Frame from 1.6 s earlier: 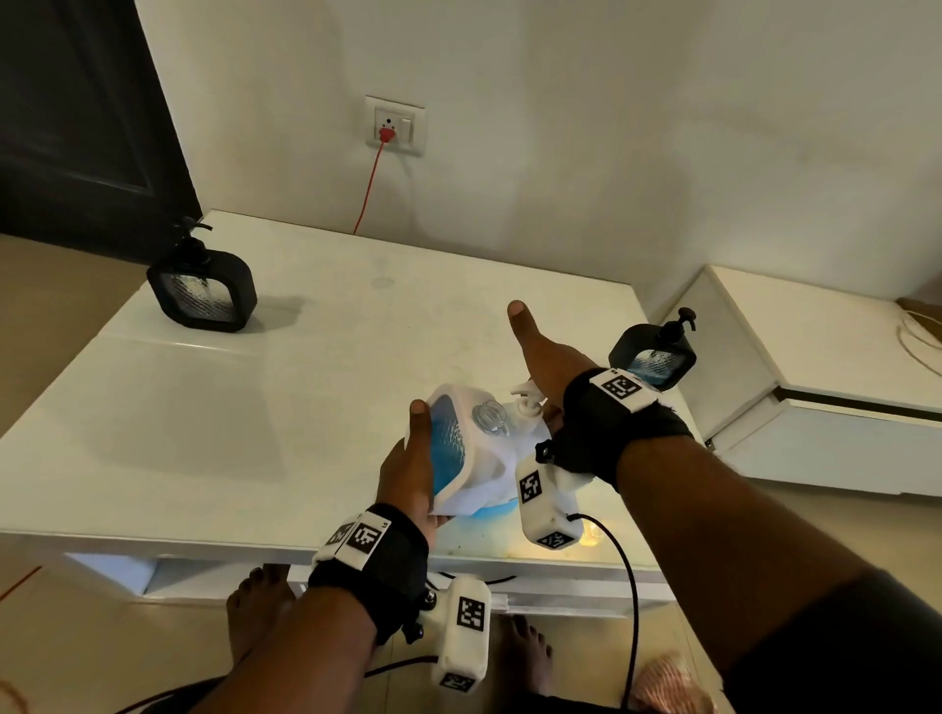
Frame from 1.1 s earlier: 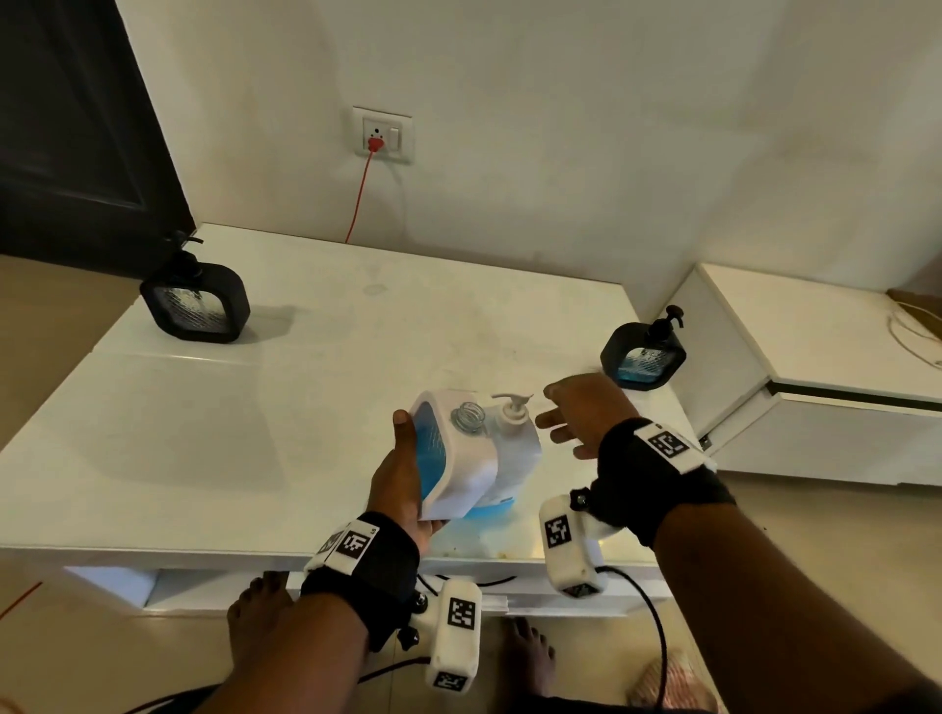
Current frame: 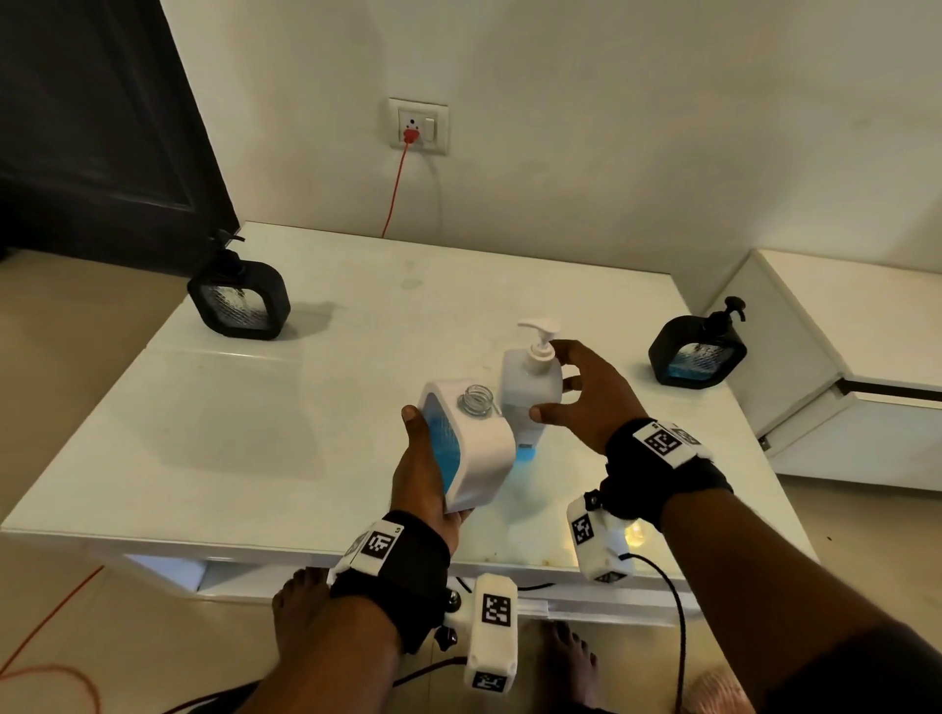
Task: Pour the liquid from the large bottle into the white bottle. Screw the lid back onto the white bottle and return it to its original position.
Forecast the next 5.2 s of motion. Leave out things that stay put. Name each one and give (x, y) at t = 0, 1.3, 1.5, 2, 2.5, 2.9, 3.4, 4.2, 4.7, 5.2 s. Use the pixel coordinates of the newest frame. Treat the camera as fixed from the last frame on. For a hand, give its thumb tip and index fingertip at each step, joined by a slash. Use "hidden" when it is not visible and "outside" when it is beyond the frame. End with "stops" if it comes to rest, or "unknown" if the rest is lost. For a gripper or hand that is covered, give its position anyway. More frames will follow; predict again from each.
white square dispenser bottle: (467, 445) (547, 471) (549, 470) (553, 469) stops
white pump lid: hidden (609, 410) (609, 410) (609, 410) (600, 405) (656, 346) (636, 373) (583, 423) stops
left hand: (410, 409)/(456, 416) (458, 429)/(485, 447) (468, 428)/(489, 442) (451, 438)/(486, 432) (492, 431)/(498, 425) (510, 429)/(499, 436) (519, 437)/(508, 415) (554, 469)/(540, 429) (557, 474)/(543, 432) (561, 467)/(544, 432)
right hand: (529, 415)/(542, 348) (569, 487)/(565, 439) (573, 485)/(568, 438) (639, 409)/(635, 406) (591, 414)/(614, 408) (637, 349)/(652, 339) (610, 384)/(629, 355) (555, 450)/(573, 414) (564, 447)/(577, 403) (563, 448)/(575, 412)

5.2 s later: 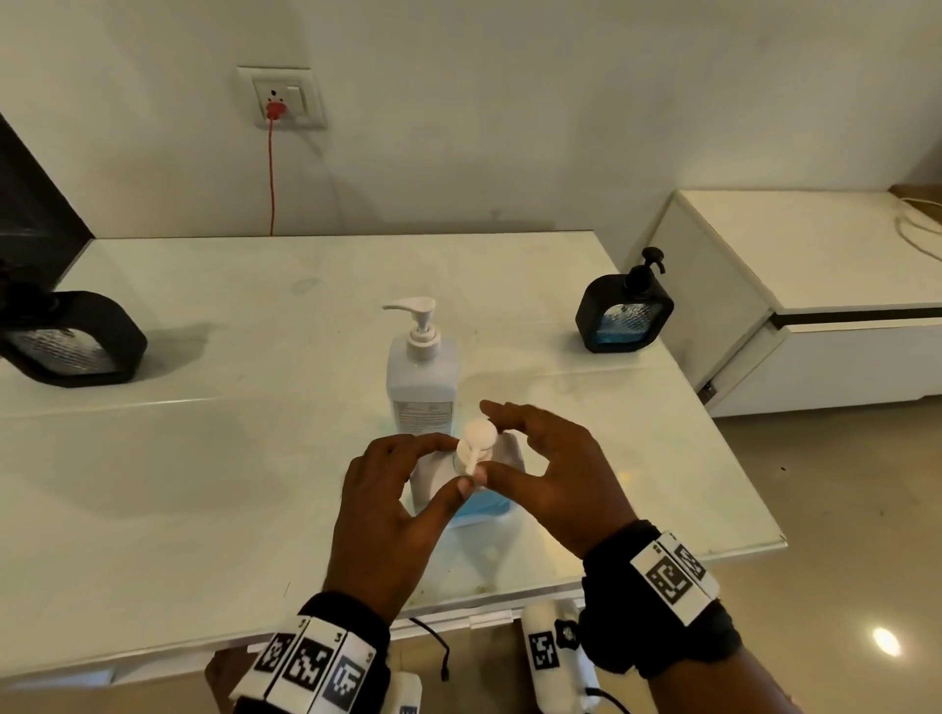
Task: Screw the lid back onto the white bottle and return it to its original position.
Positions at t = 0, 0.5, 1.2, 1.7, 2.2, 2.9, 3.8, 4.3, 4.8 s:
left hand: (468, 490)/(448, 448) (471, 501)/(446, 450) (473, 503)/(449, 452) (471, 502)/(447, 452) (472, 506)/(440, 443) (473, 505)/(441, 443) (470, 510)/(432, 443) (475, 506)/(437, 448) (460, 510)/(422, 447)
right hand: (471, 464)/(480, 418) (463, 473)/(479, 423) (456, 476)/(476, 417) (469, 462)/(470, 404) (464, 472)/(468, 407) (472, 470)/(461, 405) (465, 468)/(457, 404) (457, 472)/(451, 436) (476, 492)/(479, 406)

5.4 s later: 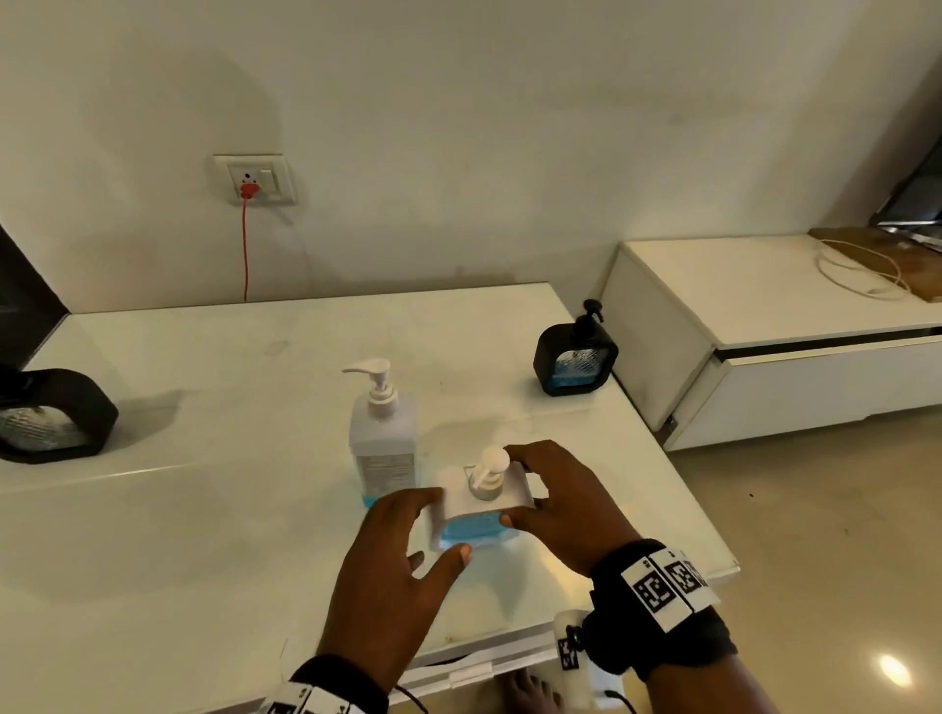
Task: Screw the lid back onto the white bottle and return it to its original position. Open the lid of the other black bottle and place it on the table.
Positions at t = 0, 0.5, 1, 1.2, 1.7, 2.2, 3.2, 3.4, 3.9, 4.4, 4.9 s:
white square dispenser bottle: (483, 508) (578, 412) (582, 390) (580, 390) (587, 384) stops
white pump lid: (489, 471) (599, 375) (604, 349) stops
black square dispenser bottle: (49, 417) (49, 417) (49, 417) (49, 417) (49, 417) (49, 417) (49, 417) outside (15, 448) (225, 591) (364, 570)
black pump lid: (7, 374) (7, 374) (7, 374) (7, 374) (7, 374) (7, 374) (7, 374) (9, 364) (47, 406) (228, 518) (367, 521)
left hand: (467, 545)/(442, 492) (547, 536)/(537, 502) (560, 544)/(550, 512) (550, 543)/(540, 510) (518, 524)/(510, 494) (382, 511)/(377, 519) (28, 418)/outside (15, 430)/outside (76, 453)/(42, 411) (281, 584)/(247, 517) (383, 572)/(359, 530)
right hand: (504, 511)/(499, 453) (600, 414)/(607, 370) (610, 392)/(617, 347) (608, 390)/(619, 348) (611, 398)/(635, 368) (409, 476)/(415, 501) (196, 574)/(183, 544) (212, 575)/(203, 547) (243, 556)/(230, 525) (293, 581)/(299, 515) (337, 578)/(357, 530)

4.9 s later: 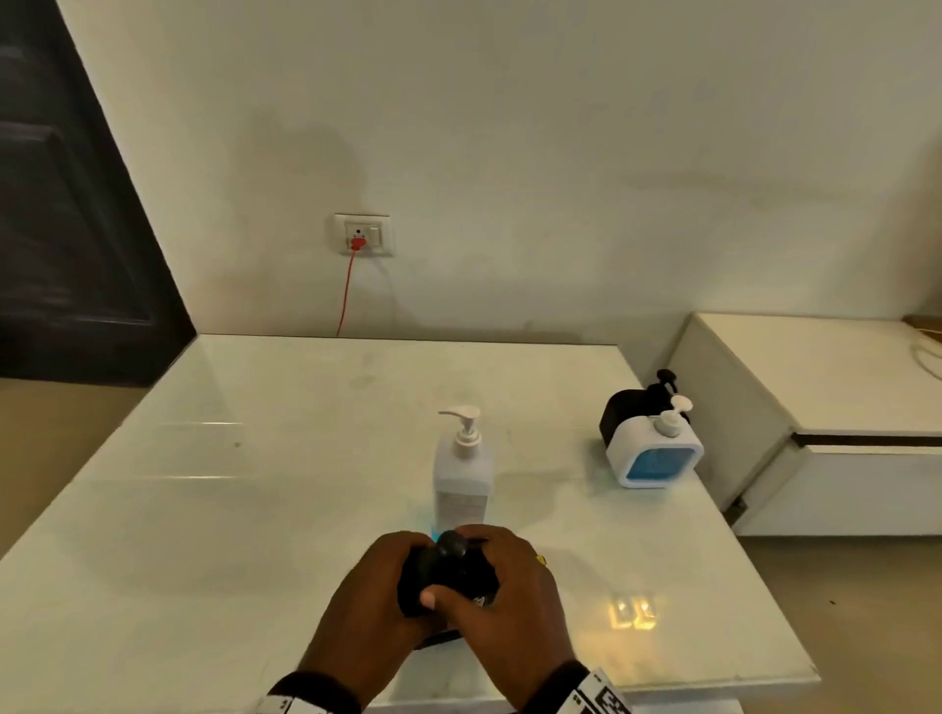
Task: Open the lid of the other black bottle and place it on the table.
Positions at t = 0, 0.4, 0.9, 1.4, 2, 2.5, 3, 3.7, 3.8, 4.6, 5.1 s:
black square dispenser bottle: (447, 596) (458, 605) (453, 612) (456, 597) (460, 593) (460, 592) (460, 589) stops
black pump lid: (450, 552) (462, 552) (461, 564) (460, 550) (460, 547) (462, 547) (460, 541) (462, 540) (464, 542) (490, 510) (493, 508)
left hand: (455, 604)/(439, 560) (472, 618)/(461, 560) (471, 639)/(460, 561) (464, 620)/(457, 560) (469, 610)/(458, 550) (464, 607)/(455, 544) (463, 601)/(458, 542) (462, 603)/(450, 552) (462, 603)/(446, 554) (471, 607)/(455, 527) (467, 602)/(451, 534)
right hand: (421, 600)/(444, 559) (436, 590)/(455, 539) (439, 597)/(442, 555) (448, 588)/(474, 554) (452, 577)/(457, 534) (457, 581)/(457, 522) (447, 580)/(464, 526) (457, 574)/(462, 519) (455, 577)/(466, 524) (495, 534)/(495, 498) (497, 532)/(497, 491)

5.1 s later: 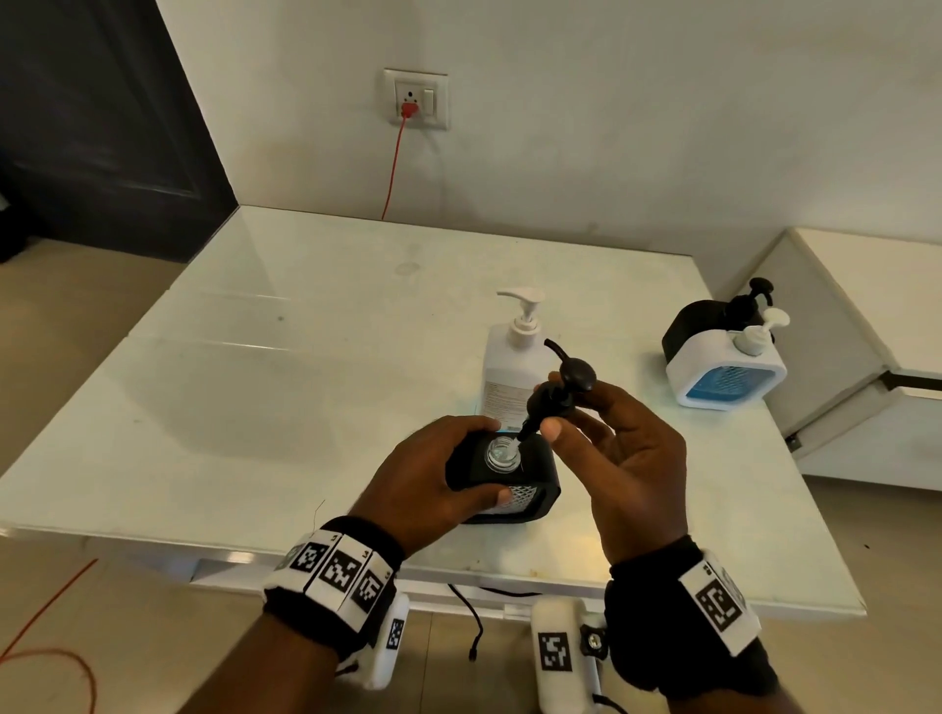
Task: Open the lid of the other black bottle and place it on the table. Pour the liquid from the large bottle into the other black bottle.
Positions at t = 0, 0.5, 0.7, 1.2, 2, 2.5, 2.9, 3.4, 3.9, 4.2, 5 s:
large translucent pump bottle: (517, 369) (517, 369) (517, 369) (517, 369) (517, 369) (517, 369) (517, 369) (517, 369) (517, 369) (517, 369) (523, 458)
black square dispenser bottle: (505, 478) (505, 479) (505, 479) (503, 479) (500, 479) (491, 476) (471, 470) (461, 453) (431, 426) (416, 426) (435, 436)
black pump lid: (556, 395) (553, 392) (553, 391) (558, 392) (596, 391) (574, 393) (560, 378) stops
left hand: (506, 491)/(496, 424) (505, 491)/(494, 424) (506, 491)/(494, 422) (505, 491)/(494, 425) (491, 497)/(478, 434) (468, 489)/(468, 427) (439, 463)/(452, 398) (427, 420)/(423, 393) (373, 386)/(429, 385) (351, 385)/(408, 381) (394, 387)/(448, 414)
right hand: (554, 423)/(557, 382) (551, 417)/(561, 378) (554, 417)/(563, 375) (556, 416)/(564, 384) (585, 383)/(617, 403) (578, 369)/(604, 388) (522, 473)/(523, 446) (451, 484)/(484, 443) (433, 464)/(466, 414) (531, 385)/(572, 336) (517, 485)/(530, 391)

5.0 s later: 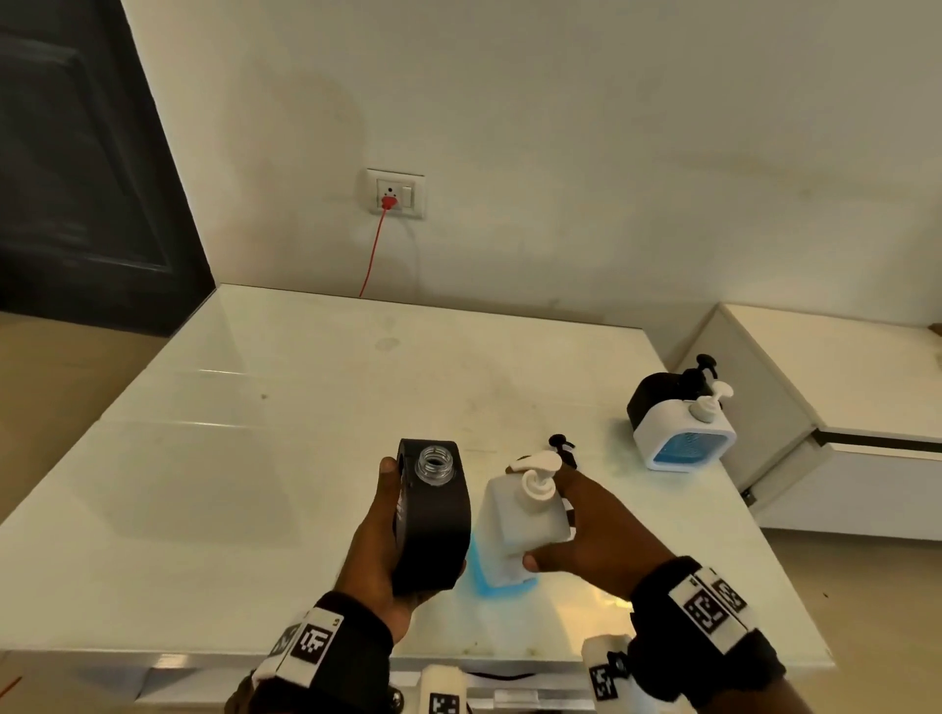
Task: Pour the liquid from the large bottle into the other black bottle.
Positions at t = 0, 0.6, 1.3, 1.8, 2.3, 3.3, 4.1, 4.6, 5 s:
black square dispenser bottle: (431, 515) (460, 531) (465, 529) (471, 529) (465, 523) (469, 524) stops
left hand: (392, 468)/(442, 491) (431, 458)/(457, 489) (434, 464)/(446, 488) (442, 457)/(452, 488) (432, 458)/(442, 483) (437, 457)/(445, 488) stops
right hand: (514, 561)/(519, 466) (563, 478)/(542, 447) (499, 397)/(522, 465) (511, 421)/(530, 463) (485, 387)/(506, 466) (501, 409)/(525, 475) (504, 413)/(522, 467) (491, 390)/(530, 468) (508, 418)/(529, 464)

